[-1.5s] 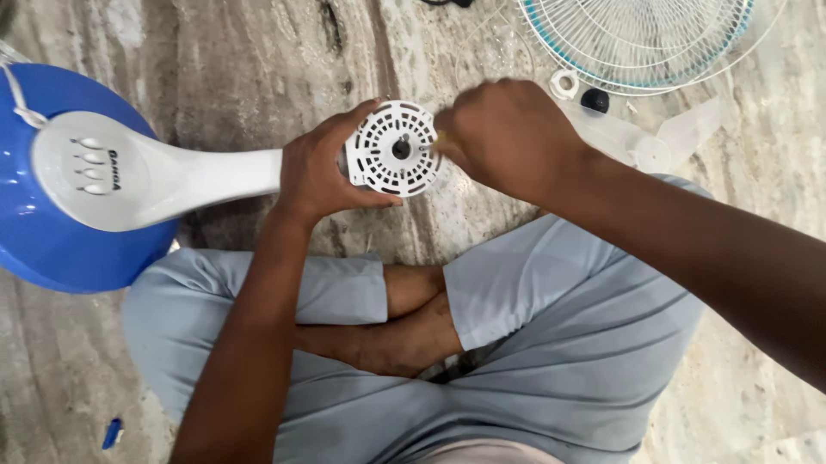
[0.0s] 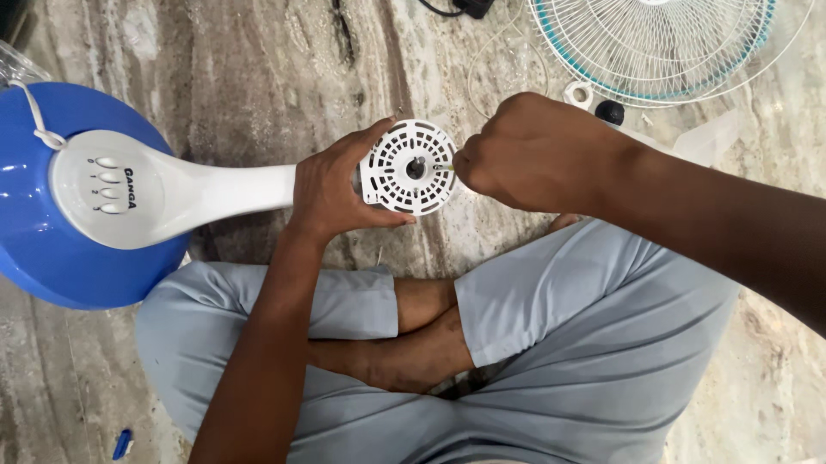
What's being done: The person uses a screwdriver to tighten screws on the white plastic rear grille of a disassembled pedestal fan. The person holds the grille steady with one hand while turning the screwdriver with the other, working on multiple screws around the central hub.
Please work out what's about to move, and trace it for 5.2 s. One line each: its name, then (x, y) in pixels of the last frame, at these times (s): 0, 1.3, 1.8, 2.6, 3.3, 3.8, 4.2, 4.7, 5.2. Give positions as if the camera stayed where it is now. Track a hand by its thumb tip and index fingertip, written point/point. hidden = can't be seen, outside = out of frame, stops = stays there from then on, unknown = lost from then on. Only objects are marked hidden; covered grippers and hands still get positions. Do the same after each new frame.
yellow-handled screwdriver: (450, 166) (437, 245) (409, 279) (396, 254) (387, 267) (388, 252) (376, 250) (363, 285) (500, 104)
right hand: (494, 167)/(499, 160) (442, 255)/(431, 242) (411, 286)/(407, 277) (402, 263)/(396, 250) (395, 267)/(388, 259) (396, 259)/(388, 246) (387, 257)/(368, 240) (365, 291)/(367, 278) (450, 116)/(446, 101)

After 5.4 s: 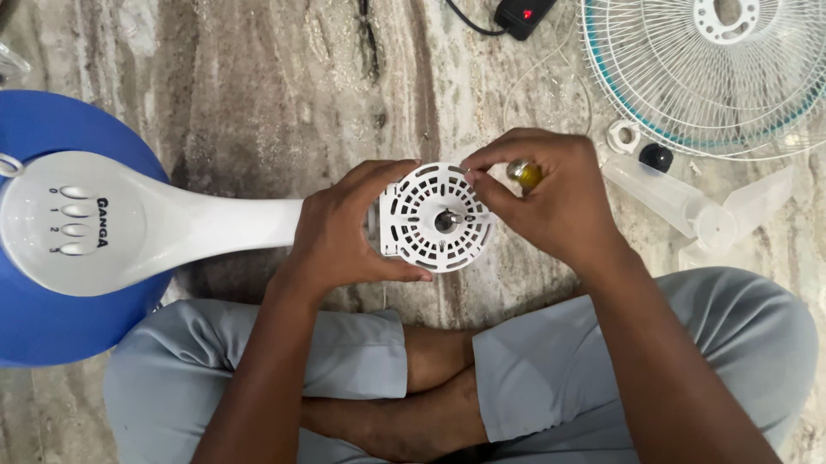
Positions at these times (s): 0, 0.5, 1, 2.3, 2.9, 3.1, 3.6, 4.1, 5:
yellow-handled screwdriver: (525, 173) (525, 165) (539, 169) (506, 185) (494, 192) (489, 195) (496, 197) (489, 201) (481, 210)
small metal screw: (465, 171) (485, 164) (485, 164) (455, 187) (456, 186) (454, 189) (453, 184) hidden hidden
left hand: (426, 279)/(412, 164) (428, 217)/(414, 155) (416, 195)/(370, 190) (429, 194)/(364, 218) (427, 200)/(363, 222) (430, 197)/(366, 217) (426, 196)/(360, 222) (431, 199)/(366, 221) (421, 187)/(358, 214)
right hand: (470, 180)/(467, 163) (490, 166)/(489, 160) (491, 168)/(489, 162) (463, 203)/(462, 193) (466, 204)/(463, 192) (462, 211)/(462, 201) (462, 202)/(459, 183) (465, 219)/(466, 190) (479, 204)/(453, 186)

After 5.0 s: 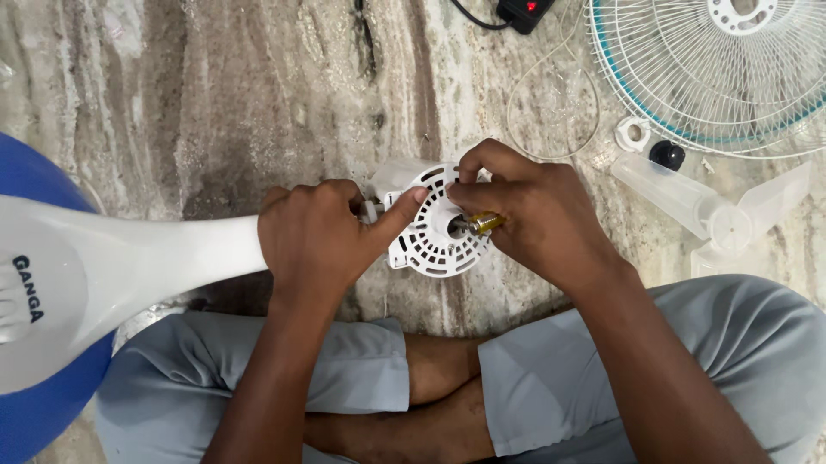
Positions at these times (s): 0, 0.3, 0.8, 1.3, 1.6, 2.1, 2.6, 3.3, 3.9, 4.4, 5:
yellow-handled screwdriver: (484, 223) (500, 211) (531, 125) (515, 176) (506, 173) (494, 177) (484, 186) (465, 180) (443, 183) hidden hidden
left hand: (419, 197)/(351, 226) (413, 199)/(346, 229) (404, 199)/(342, 225) (416, 194)/(377, 173) (424, 198)/(376, 185) (426, 203)/(381, 188) (423, 194)/(381, 184) (404, 183)/(398, 152) (405, 172)/(397, 149) (417, 178)/(398, 157) (416, 176)/(396, 155)
right hand: (482, 215)/(453, 197) (461, 202)/(450, 182) (535, 148)/(526, 104) (507, 179)/(546, 128) (493, 185)/(514, 142) (485, 190)/(505, 148) (480, 193)/(490, 166) (439, 190)/(469, 179) (491, 177)/(507, 175) (448, 171)/(465, 148) (466, 172)/(475, 169)

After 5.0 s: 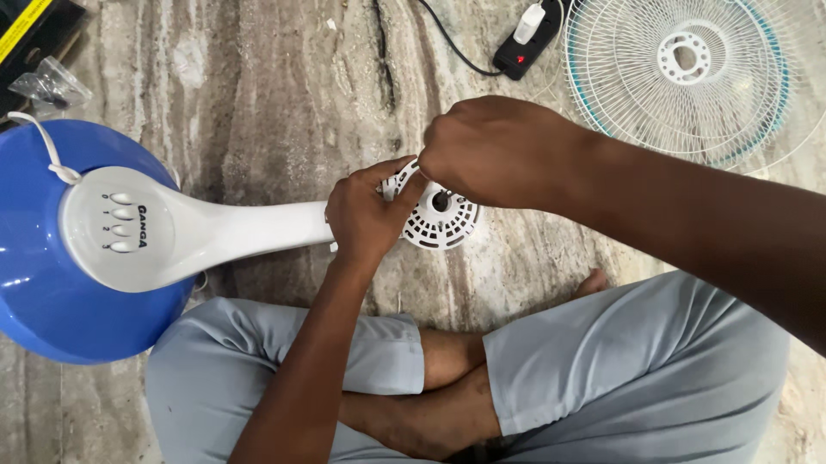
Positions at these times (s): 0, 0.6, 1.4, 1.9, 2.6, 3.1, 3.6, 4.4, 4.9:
yellow-handled screwdriver: hidden (444, 166) (443, 165) (443, 164) hidden hidden hidden (454, 137) (559, 169)
left hand: (426, 175)/(410, 163) (427, 171)/(413, 160) (426, 169)/(411, 159) (424, 168)/(407, 158) (424, 168)/(407, 158) (423, 165)/(410, 155) (423, 173)/(404, 163) (422, 166)/(408, 155) (399, 160)/(394, 158)
right hand: (466, 163)/(473, 162) (474, 158)/(466, 151) (480, 156)/(486, 151) (468, 169)/(468, 148) (455, 154)/(472, 132) (439, 165)/(497, 157) (432, 159)/(472, 135) (445, 131)/(483, 128) (596, 152)/(586, 150)

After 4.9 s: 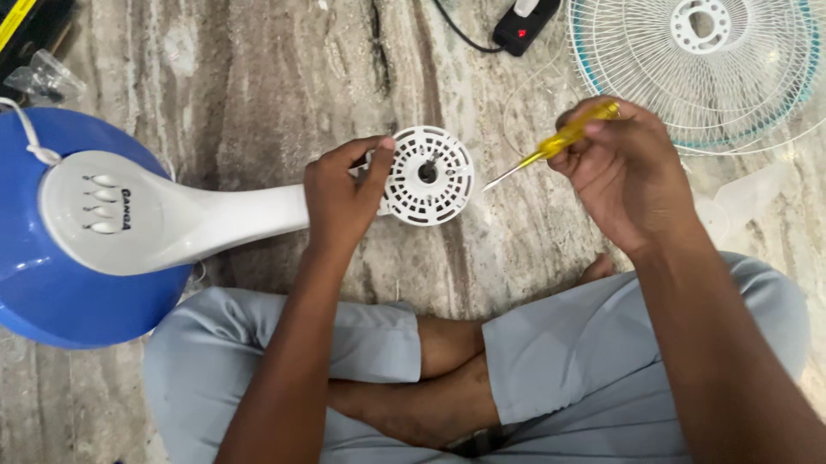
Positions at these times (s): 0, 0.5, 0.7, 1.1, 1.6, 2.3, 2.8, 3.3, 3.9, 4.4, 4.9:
white fan with blue base: (235, 215) (237, 209) (236, 209) (238, 208) (171, 147) (240, 209) (242, 210) (249, 210) (241, 216) stops
yellow-handled screwdriver: (552, 146) (533, 175) (496, 206) (493, 205) (510, 183) hidden hidden (544, 189) (535, 199) (531, 192) (525, 192)
left hand: (390, 143)/(386, 141) (353, 200)/(362, 156) (359, 224)/(363, 169) (369, 212)/(355, 182) (323, 147)/(300, 107) (370, 227)/(362, 194) (370, 222)/(358, 193) (429, 255)/(402, 166) (403, 200)/(361, 208) (417, 197)/(364, 224) (416, 184)/(369, 212)
right hand: (591, 126)/(580, 124) (504, 188)/(505, 187) (474, 217)/(480, 216) (474, 213)/(481, 212) (490, 190)/(492, 190) (451, 182)/(451, 165) (465, 163)/(465, 157) (507, 190)/(503, 182) (504, 201)/(499, 192) (502, 192)/(495, 194) (498, 191)/(490, 194)

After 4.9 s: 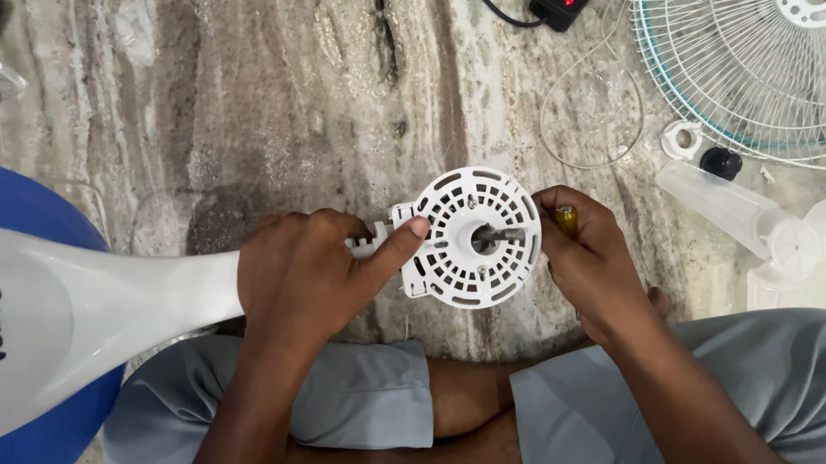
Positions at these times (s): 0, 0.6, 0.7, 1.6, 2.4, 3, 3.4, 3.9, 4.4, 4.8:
white fan with blue base: (187, 290) (187, 289) (188, 289) (198, 296) (206, 296) (193, 272) (198, 272) (207, 286) stops
yellow-handled screwdriver: (565, 220) (633, 258) (618, 306) (489, 288) (486, 300) (473, 334) (456, 347) (492, 317) (491, 295) (532, 307)
small metal screw: hidden hidden (535, 234) (453, 235) (456, 237) (427, 289) (424, 288) (421, 288) (423, 281) (395, 228)
left hand: (422, 229)/(362, 250) (427, 220)/(358, 248) (428, 221)/(355, 249) (439, 226)/(359, 260) (444, 221)/(362, 255) (437, 221)/(357, 254) (410, 218)/(362, 210) (416, 290)/(420, 266) (420, 295)/(423, 275) (395, 228)/(386, 226)
right hand: (529, 217)/(518, 218) (579, 217)/(572, 205) (539, 252)/(538, 243) (465, 245)/(468, 228) (459, 250)/(463, 241) (438, 295)/(441, 284) (412, 334)/(407, 321) (428, 296)/(429, 289) (422, 285)/(445, 282) (509, 315)/(511, 275)

